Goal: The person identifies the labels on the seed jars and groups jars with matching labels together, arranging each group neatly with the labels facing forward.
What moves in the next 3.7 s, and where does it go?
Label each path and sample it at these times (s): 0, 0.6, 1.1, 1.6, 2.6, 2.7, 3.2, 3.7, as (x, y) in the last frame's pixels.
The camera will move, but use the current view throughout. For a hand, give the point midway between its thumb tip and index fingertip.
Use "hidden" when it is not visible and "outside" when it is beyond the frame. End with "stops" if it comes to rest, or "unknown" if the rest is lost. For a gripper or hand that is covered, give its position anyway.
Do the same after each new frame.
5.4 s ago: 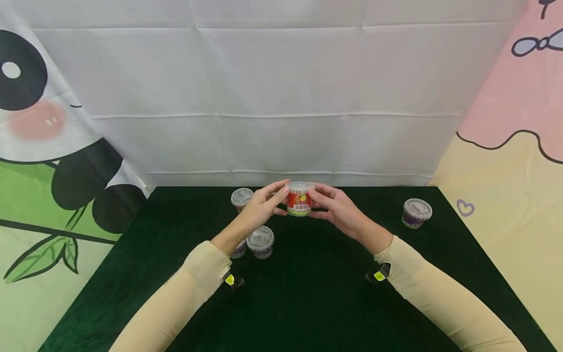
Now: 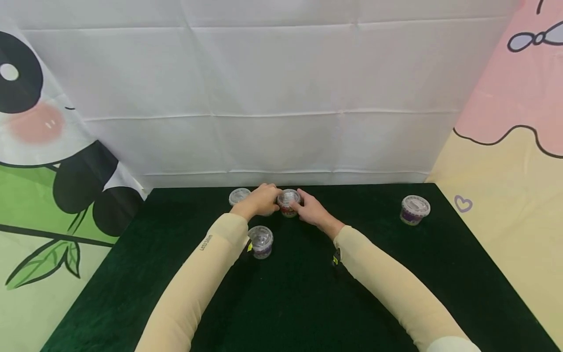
purple-labeled seed jar: (413, 209) (413, 209) (413, 209) (413, 209) (413, 209) (413, 209) (413, 209) (398, 202)
left hand: (274, 200) (273, 200) (306, 194) (367, 194) (398, 204) (398, 205) (397, 206) (381, 196)
right hand: (286, 195) (287, 195) (322, 181) (394, 178) (415, 198) (414, 199) unknown

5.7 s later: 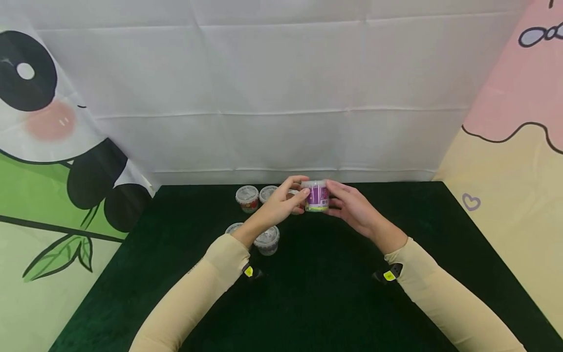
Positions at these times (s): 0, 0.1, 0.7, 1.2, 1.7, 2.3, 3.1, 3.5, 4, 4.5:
purple-labeled seed jar: (317, 197) (317, 196) (314, 196) (310, 196) (306, 199) (304, 201) (302, 204) (300, 208) (299, 212) (299, 222)
left hand: (300, 183) (300, 184) (299, 183) (295, 182) (292, 183) (290, 187) (288, 190) (286, 194) (285, 201) (286, 215)
right hand: (316, 183) (316, 184) (314, 183) (312, 185) (309, 188) (306, 191) (305, 191) (303, 194) (299, 204) (294, 217)

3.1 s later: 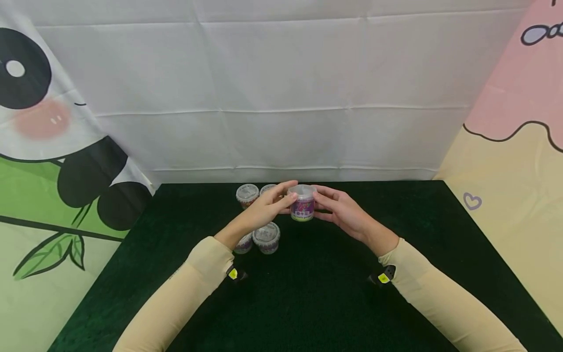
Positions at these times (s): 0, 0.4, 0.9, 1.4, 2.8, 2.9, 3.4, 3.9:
purple-labeled seed jar: (303, 202) (301, 206) (299, 210) (299, 220) (294, 234) stops
left hand: (288, 188) (286, 193) (285, 200) (286, 214) (283, 229) stops
right hand: (305, 190) (303, 193) (299, 203) (295, 215) (290, 229) stops

